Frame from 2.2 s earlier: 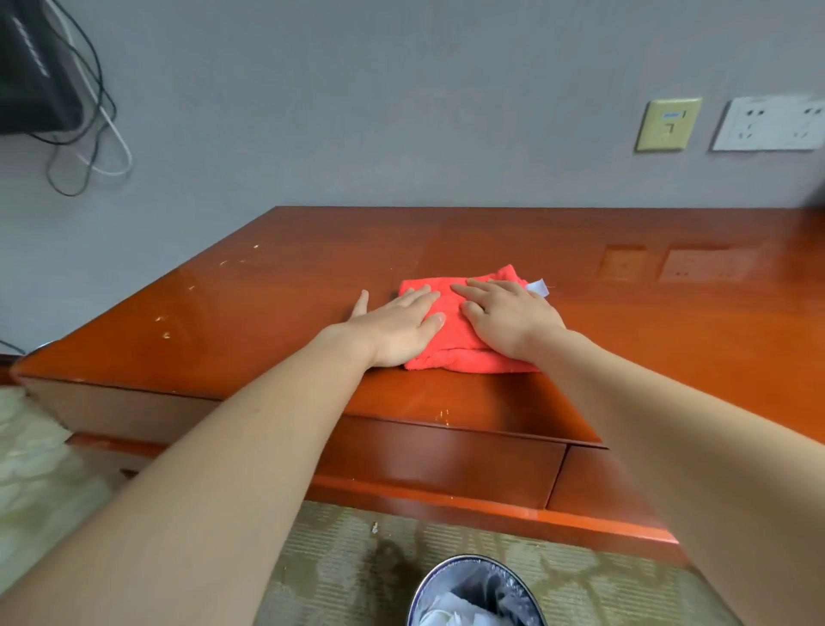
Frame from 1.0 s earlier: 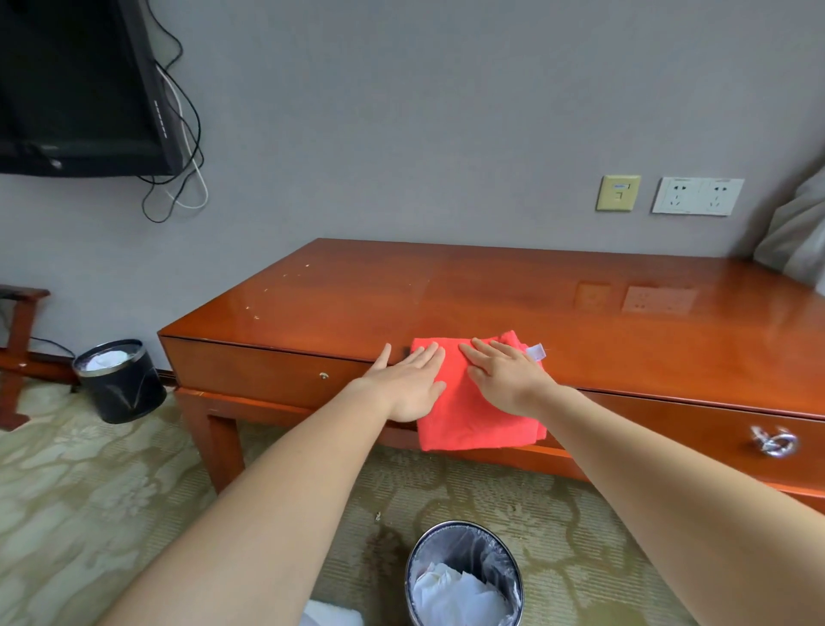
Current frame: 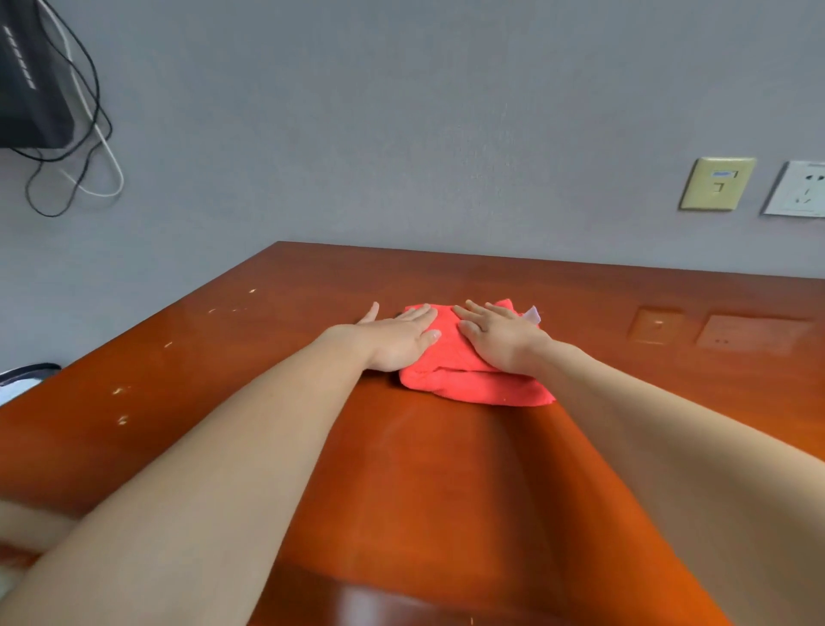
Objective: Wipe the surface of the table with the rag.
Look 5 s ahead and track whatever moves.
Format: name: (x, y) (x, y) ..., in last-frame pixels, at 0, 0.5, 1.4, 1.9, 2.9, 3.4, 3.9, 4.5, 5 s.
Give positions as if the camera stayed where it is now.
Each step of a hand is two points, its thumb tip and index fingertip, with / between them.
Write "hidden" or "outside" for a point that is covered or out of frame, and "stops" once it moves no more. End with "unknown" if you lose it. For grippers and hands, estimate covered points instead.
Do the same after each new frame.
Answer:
red cleaning rag: (473, 354) (472, 292) (472, 284) (486, 376) (485, 455) (482, 503) (464, 539) (471, 608) (482, 462)
left hand: (435, 328)/(434, 307) (446, 270)/(446, 258) (446, 264)/(448, 255) (447, 352)/(448, 330) (287, 499)/(297, 427) (274, 496)/(290, 428) (270, 502)/(294, 434) (268, 506)/(295, 435) (286, 419)/(300, 379)
right hand: (461, 318)/(453, 305) (468, 263)/(461, 258) (471, 260)/(460, 255) (484, 342)/(465, 327) (396, 441)/(391, 388) (391, 488)/(364, 438) (375, 534)/(343, 475) (393, 604)/(347, 521) (421, 448)/(391, 412)

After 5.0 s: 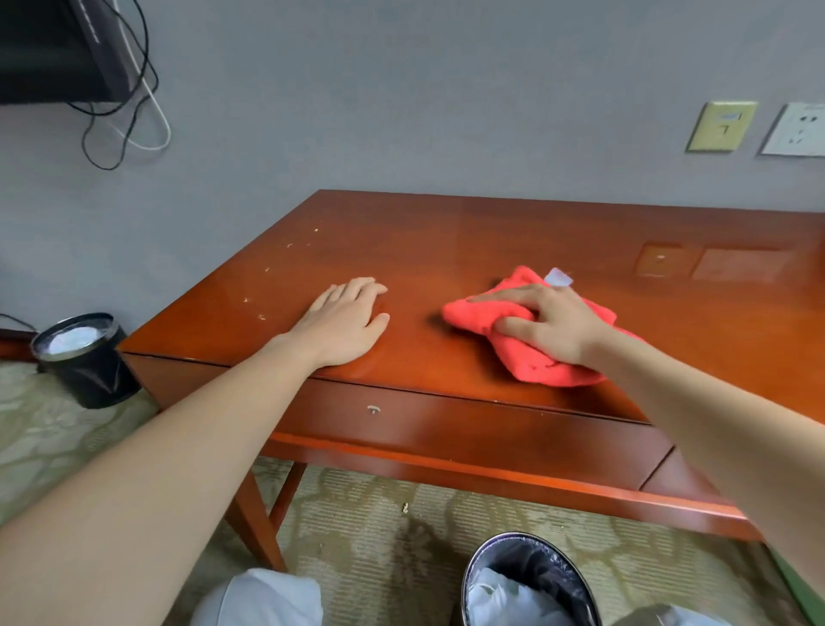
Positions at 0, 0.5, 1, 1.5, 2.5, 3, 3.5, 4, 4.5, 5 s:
red cleaning rag: (540, 328) (474, 317) (505, 300) (496, 297) (478, 324) (508, 358) (518, 391) (511, 380) (473, 338) (466, 320)
left hand: (387, 312)/(387, 287) (372, 318)/(376, 285) (367, 314)/(379, 287) (360, 314)/(363, 285) (331, 323)/(345, 296) (363, 338)/(360, 304) (360, 341)/(357, 306) (361, 338)/(360, 303) (338, 309)/(358, 292) (344, 318)/(348, 288)
right hand: (497, 320)/(469, 301) (440, 318)/(408, 308) (465, 298)/(445, 284) (453, 287)/(441, 277) (418, 308)/(408, 296) (445, 340)/(434, 321) (468, 390)/(435, 359) (466, 378)/(431, 347) (438, 334)/(403, 322) (434, 318)/(405, 310)

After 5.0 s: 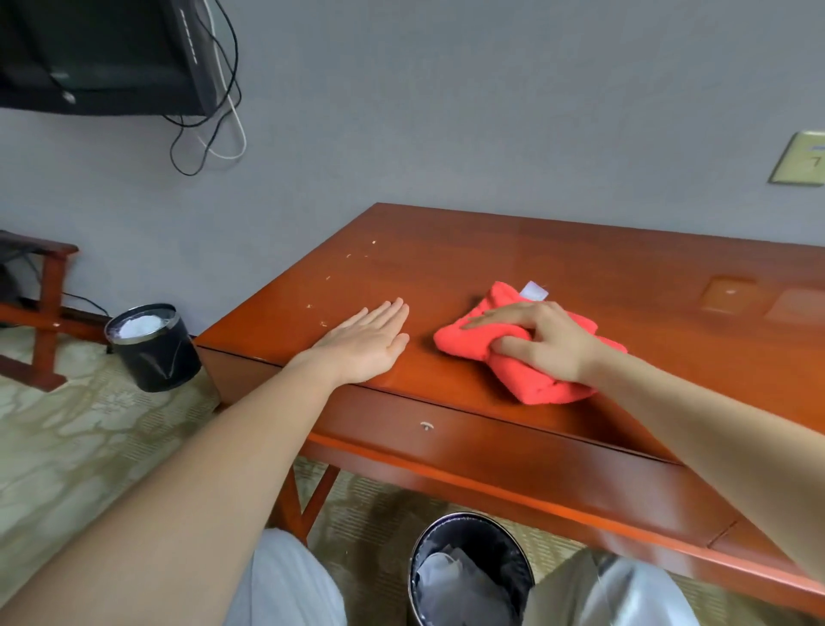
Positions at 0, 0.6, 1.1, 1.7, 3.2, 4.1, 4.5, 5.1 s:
red cleaning rag: (527, 345) (522, 326) (476, 304) (491, 306) (310, 329) (365, 321) (416, 360) (416, 339)
left hand: (402, 331)/(406, 301) (397, 316)/(411, 301) (397, 304)/(401, 280) (384, 310)/(387, 283) (218, 390)/(200, 324) (212, 393)/(199, 316) (257, 386)/(278, 319) (295, 323)/(296, 312)
right hand: (494, 340)/(464, 328) (484, 318)/(457, 308) (433, 297)/(414, 291) (456, 300)/(430, 293) (264, 337)/(228, 335) (317, 312)/(292, 302) (384, 359)/(345, 351) (365, 323)/(342, 310)

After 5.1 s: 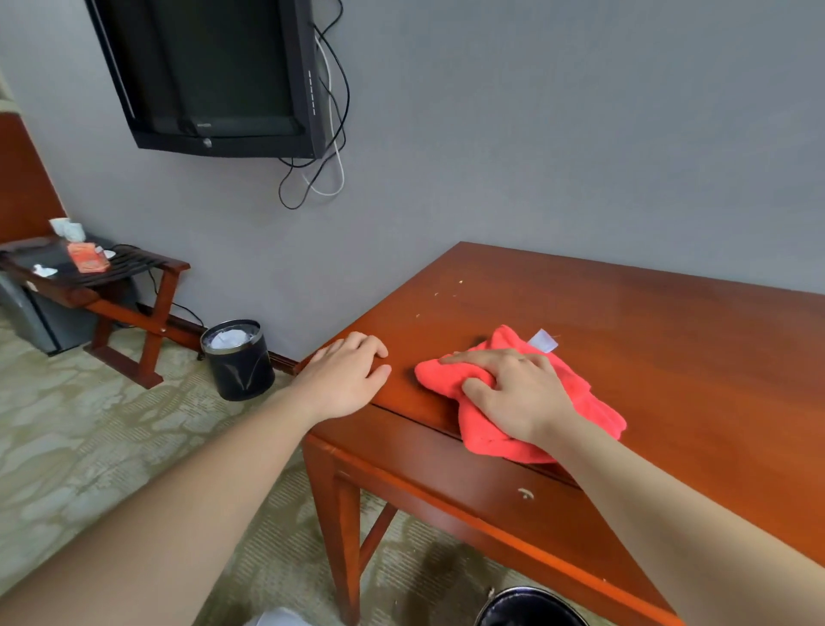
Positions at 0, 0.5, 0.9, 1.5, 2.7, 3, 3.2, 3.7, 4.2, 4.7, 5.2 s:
red cleaning rag: (520, 396) (513, 322) (445, 314) (493, 363) (538, 294) (495, 280) (464, 281) (453, 306) (494, 373) (602, 466) (744, 489)
left hand: (390, 362)/(389, 351) (380, 347)/(350, 317) (381, 352)/(347, 317) (377, 389)/(345, 344) (422, 314)/(388, 287) (423, 316)/(387, 288) (421, 317)/(379, 292) (410, 350)/(371, 312) (422, 417)/(377, 357) (437, 469)/(446, 391) (556, 427)/(577, 378)
right hand: (467, 373)/(439, 355) (470, 295)/(469, 296) (401, 307)/(381, 300) (446, 359)/(421, 351) (500, 273)/(497, 270) (459, 268)/(448, 263) (429, 270)/(415, 269) (417, 300)/(393, 299) (446, 363)/(413, 360) (549, 455)/(493, 444) (674, 451)/(624, 425)

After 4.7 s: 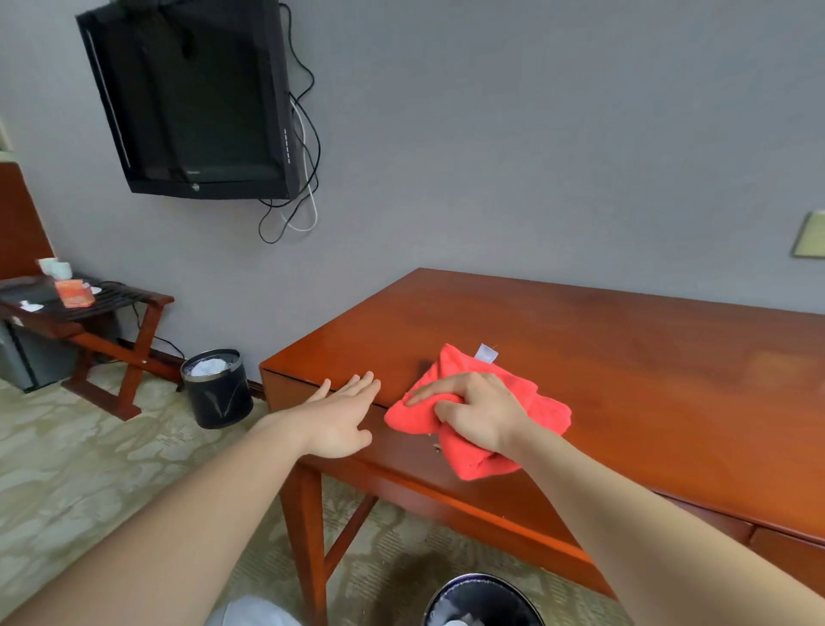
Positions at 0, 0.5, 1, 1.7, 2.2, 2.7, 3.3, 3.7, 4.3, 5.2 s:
red cleaning rag: (478, 410) (581, 424) (602, 365) (598, 303) (573, 292) (553, 301) (540, 350) (544, 398) (552, 457) (525, 351)
left hand: (367, 430)/(377, 373) (456, 392)/(476, 357) (502, 346)/(500, 325) (522, 304)/(513, 283) (522, 302)/(503, 281) (515, 312)/(495, 291) (492, 370)/(473, 334) (455, 404)/(455, 370) (457, 424)/(458, 408) (465, 342)/(454, 319)
right hand: (439, 403)/(403, 402) (533, 400)/(504, 386) (558, 340)/(541, 330) (568, 286)/(563, 289) (542, 275)/(536, 278) (521, 288)/(508, 284) (498, 331)/(481, 324) (493, 373)/(472, 364) (491, 430)/(473, 400) (481, 326)/(473, 316)

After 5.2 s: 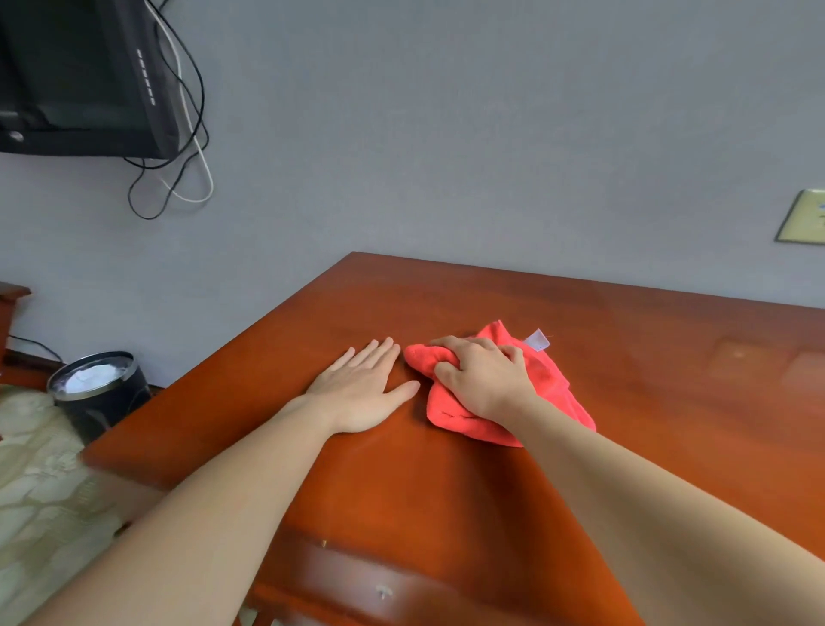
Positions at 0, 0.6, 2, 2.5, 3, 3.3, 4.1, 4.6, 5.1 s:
red cleaning rag: (500, 387) (498, 291) (401, 265) (392, 267) (383, 258) (371, 263) (343, 281) (358, 300) (320, 348)
left hand: (418, 377)/(402, 339) (411, 307)/(400, 282) (360, 283)/(328, 261) (361, 284)/(321, 262) (350, 289)/(315, 267) (336, 297)/(296, 277) (313, 317)/(267, 298) (305, 337)/(253, 330) (171, 407)/(140, 396)
right hand: (439, 355)/(427, 337) (464, 272)/(462, 274) (366, 257)/(363, 252) (359, 252)/(365, 243) (354, 256)/(341, 251) (336, 260)/(327, 255) (313, 283)/(292, 281) (314, 292)/(296, 291) (254, 343)/(233, 335)

